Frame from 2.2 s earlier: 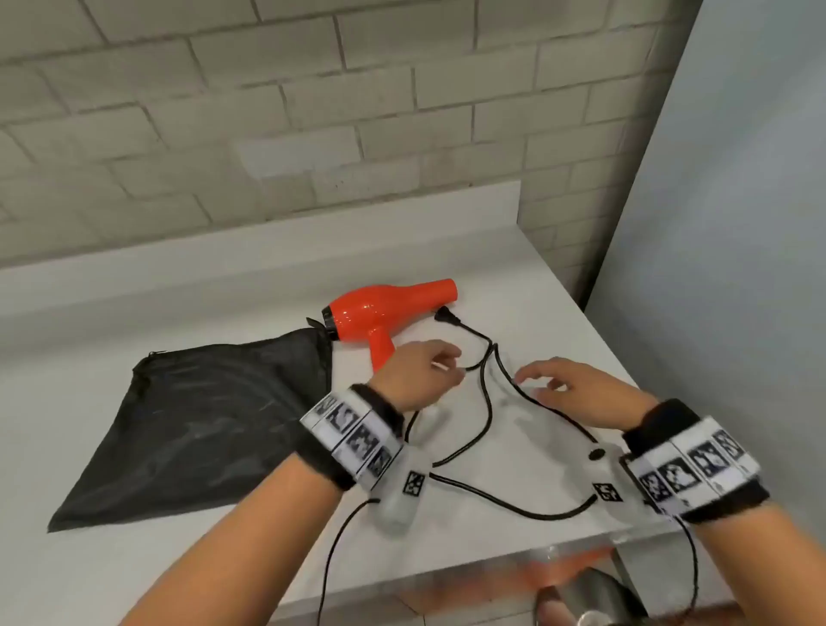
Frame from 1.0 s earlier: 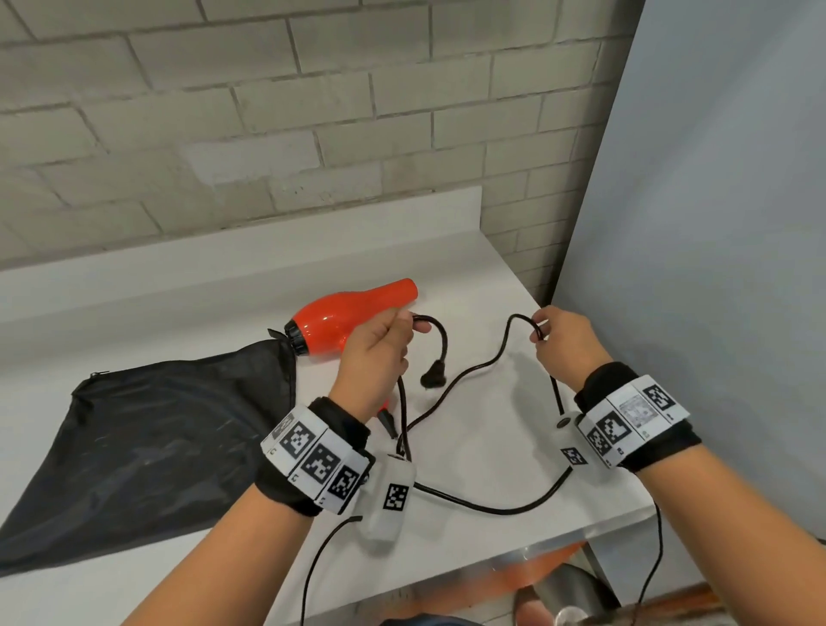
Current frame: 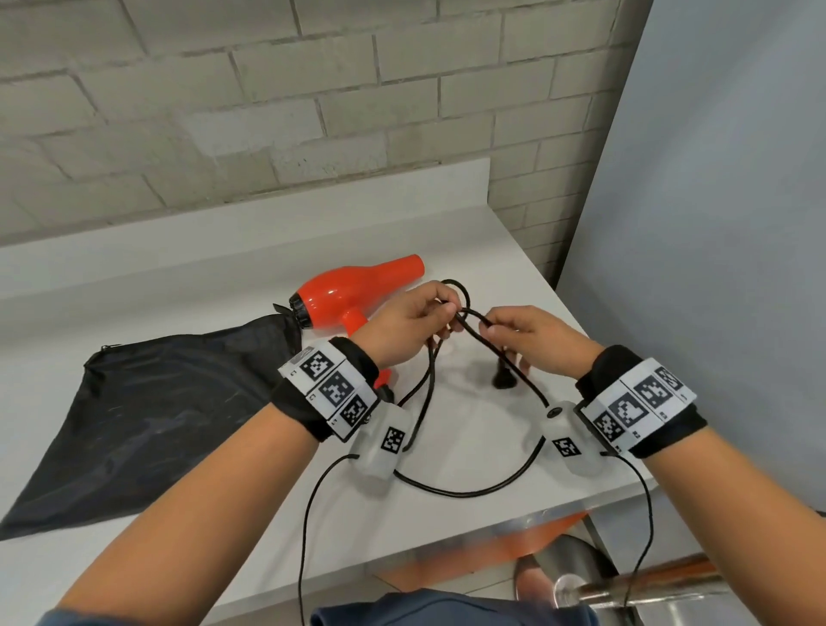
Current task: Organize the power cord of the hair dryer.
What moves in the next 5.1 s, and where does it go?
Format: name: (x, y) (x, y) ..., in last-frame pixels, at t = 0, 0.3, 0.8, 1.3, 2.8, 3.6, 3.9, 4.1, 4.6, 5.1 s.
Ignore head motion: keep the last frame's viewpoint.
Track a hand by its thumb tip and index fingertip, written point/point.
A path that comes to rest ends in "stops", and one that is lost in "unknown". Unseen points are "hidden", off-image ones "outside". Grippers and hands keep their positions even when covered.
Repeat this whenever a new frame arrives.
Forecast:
black power cord with plug: (458, 333) (488, 394) (487, 402) (461, 384) (400, 318) (483, 378) (486, 358) (480, 369) (461, 375) (481, 356)
left hand: (452, 306)/(460, 311) (401, 288)/(404, 292) (463, 475)/(459, 449) (430, 373)/(426, 373) (327, 190)/(356, 202) (423, 364)/(420, 370) (436, 342)/(422, 355) (448, 370)/(445, 374) (396, 364)/(396, 342) (388, 347)/(379, 356)
right hand: (487, 328)/(483, 344) (572, 353)/(564, 367) (572, 380)/(566, 393) (538, 429)/(529, 442) (454, 301)/(447, 304) (561, 352)/(575, 314) (537, 361)/(528, 293) (507, 377)/(485, 334) (487, 372)/(477, 342) (377, 384)/(381, 355)

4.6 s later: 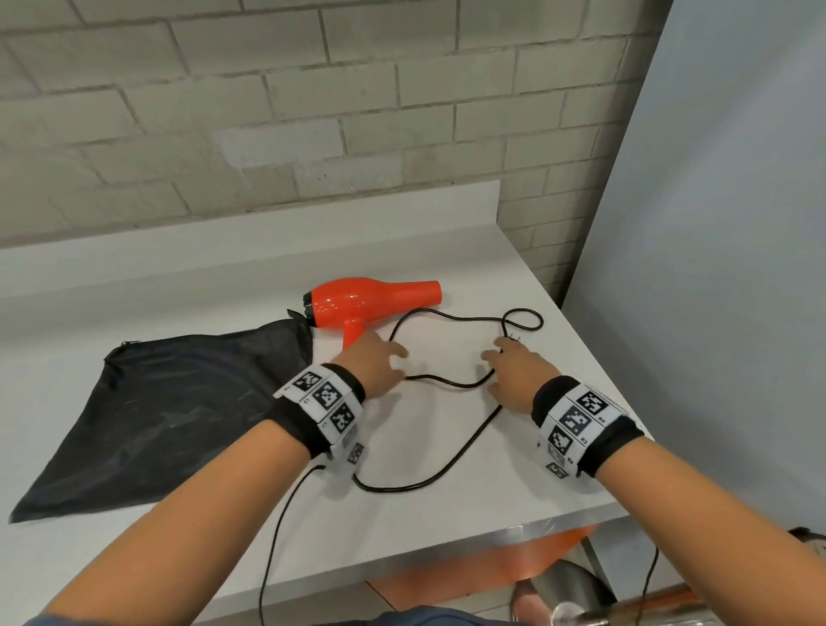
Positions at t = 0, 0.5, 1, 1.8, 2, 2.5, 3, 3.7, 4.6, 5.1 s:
orange hair dryer: (359, 301) (363, 306) (389, 312) (362, 353) (349, 355) (331, 346) (335, 329) (343, 332) (336, 323) (342, 320)
black power cord with plug: (467, 383) (487, 366) (460, 382) (421, 385) (401, 386) (411, 317) (403, 307) (382, 201) (373, 213) (375, 226)
left hand: (404, 371)/(405, 350) (397, 354)/(388, 363) (393, 339)/(384, 304) (368, 360)/(366, 324) (357, 340)/(366, 295) (348, 241)/(365, 236) (349, 215)/(367, 215) (347, 169)/(376, 172) (341, 163)/(395, 214) (353, 183)/(385, 197)
right hand: (492, 382)/(483, 353) (386, 388)/(390, 362) (418, 327)/(425, 311) (393, 260)/(386, 272) (375, 251)/(364, 257) (386, 234)/(384, 239) (346, 191)/(342, 193) (388, 244)/(384, 208) (347, 174)/(352, 161) (399, 255)/(378, 222)

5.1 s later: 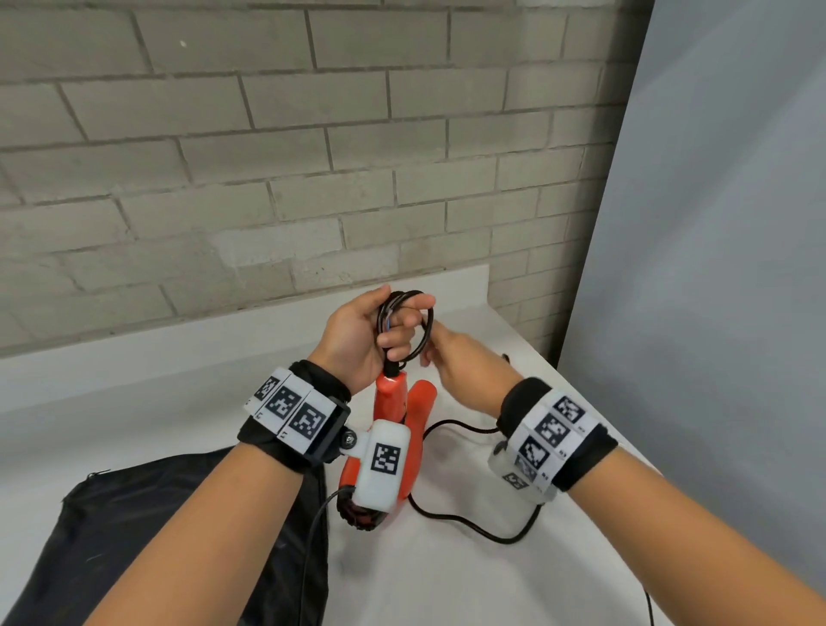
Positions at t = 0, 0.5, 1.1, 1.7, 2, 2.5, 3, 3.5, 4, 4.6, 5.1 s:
orange hair dryer: (398, 439) (400, 453) (403, 464) (400, 461) (401, 460) (399, 452) stops
black power cord with plug: (405, 325) (407, 331) (429, 331) (419, 341) (425, 338) (412, 314) (406, 306) (395, 311) (426, 329) (411, 323) (423, 320)
left hand: (391, 287)/(437, 303) (392, 276)/(426, 277) (420, 275)/(455, 346) (419, 289)/(439, 335) (432, 300)/(440, 331) (392, 292)/(425, 292) (379, 288)/(410, 286) (383, 293)/(410, 279) (409, 280)/(438, 346) (388, 280)/(415, 315) (404, 308)/(418, 288)
right hand: (433, 353)/(407, 321) (433, 380)/(435, 377) (416, 333)/(434, 319) (439, 306)/(425, 329) (442, 295)/(433, 317) (440, 379)/(430, 376) (494, 299)/(472, 300) (425, 377)/(414, 362) (414, 314)/(418, 293) (422, 304)/(406, 301) (426, 286)/(424, 304)

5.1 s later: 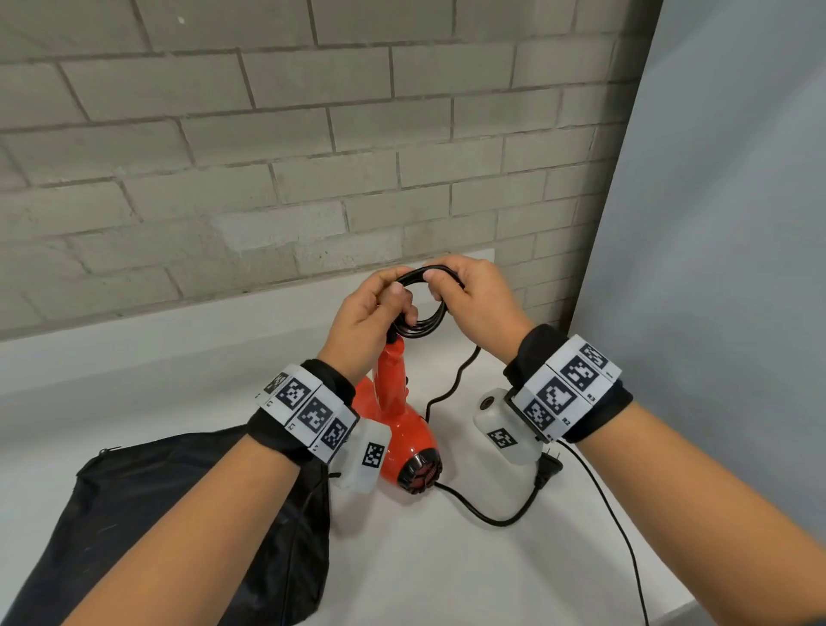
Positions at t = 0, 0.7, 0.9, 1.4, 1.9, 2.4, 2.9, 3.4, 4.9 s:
orange hair dryer: (400, 430) (403, 434) (403, 432) (408, 442) (414, 437) (427, 431) (438, 424) (429, 416) (407, 416)
black power cord with plug: (422, 302) (421, 308) (427, 310) (434, 309) (442, 309) (457, 301) (468, 306) (455, 297) (419, 303)
left hand: (403, 289)/(417, 270) (396, 286)/(418, 291) (400, 285)/(416, 297) (409, 286)/(419, 314) (417, 285)/(431, 297) (426, 279)/(437, 306) (455, 285)/(477, 290) (433, 279)/(454, 270) (397, 271)/(415, 267)
right hand: (426, 267)/(423, 285) (463, 279)/(440, 267) (487, 350)/(482, 357) (551, 491)/(537, 472) (559, 375)/(558, 380) (473, 320)/(482, 314) (471, 303)/(471, 301) (456, 289)/(454, 274) (463, 351)/(454, 356)

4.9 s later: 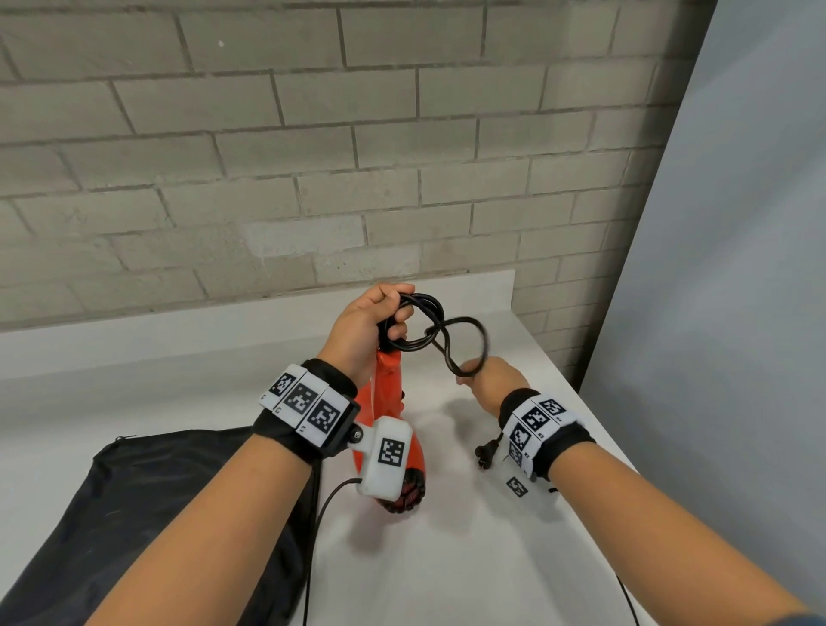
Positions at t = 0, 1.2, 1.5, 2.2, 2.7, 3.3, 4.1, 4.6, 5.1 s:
orange hair dryer: (391, 443) (397, 449) (399, 445) (400, 445) (402, 450) (399, 455) (401, 455) (403, 456) (401, 447)
left hand: (396, 295)/(413, 293) (405, 305)/(434, 304) (409, 305)/(438, 305) (415, 305)/(445, 310) (416, 306)/(445, 310) (404, 300)/(431, 308) (425, 305)/(449, 300) (417, 302)/(437, 293) (408, 301)/(429, 297)
right hand: (466, 376)/(457, 380) (451, 352)/(441, 362) (465, 331)/(457, 338) (441, 326)/(422, 330) (485, 368)/(481, 367) (444, 315)/(442, 333) (456, 285)/(434, 292) (520, 413)/(500, 391) (527, 363)/(509, 357)

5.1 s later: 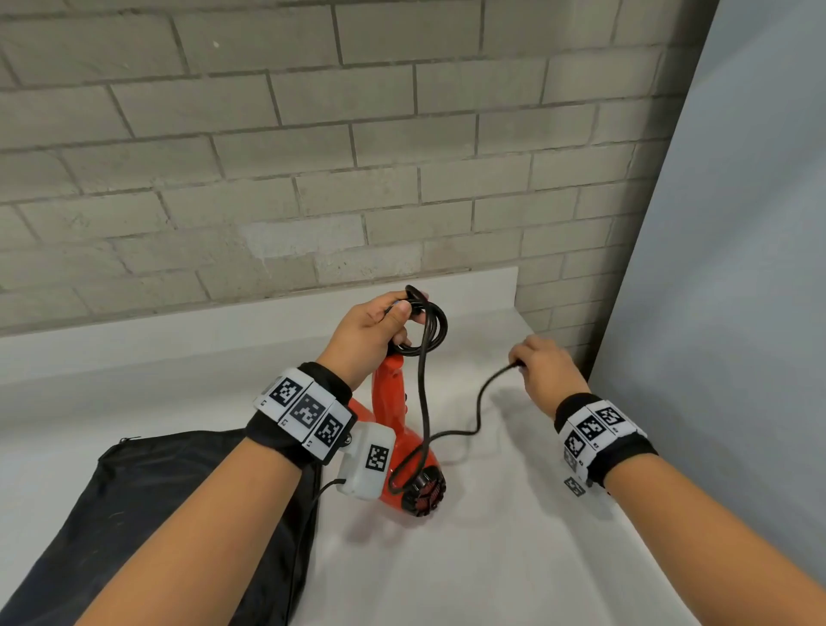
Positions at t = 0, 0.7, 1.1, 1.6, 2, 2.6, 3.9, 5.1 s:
left hand: (404, 301)/(426, 297) (415, 294)/(434, 295) (428, 305)/(449, 302) (407, 300)/(428, 295) (414, 301)/(432, 299) (395, 300)/(418, 285) (425, 315)/(436, 292) (432, 307)/(444, 299)
right hand: (528, 362)/(510, 357) (446, 331)/(438, 323) (441, 325)/(447, 303) (486, 356)/(486, 359) (468, 384)/(454, 348) (501, 415)/(492, 411) (463, 268)/(450, 273) (541, 439)/(530, 433)

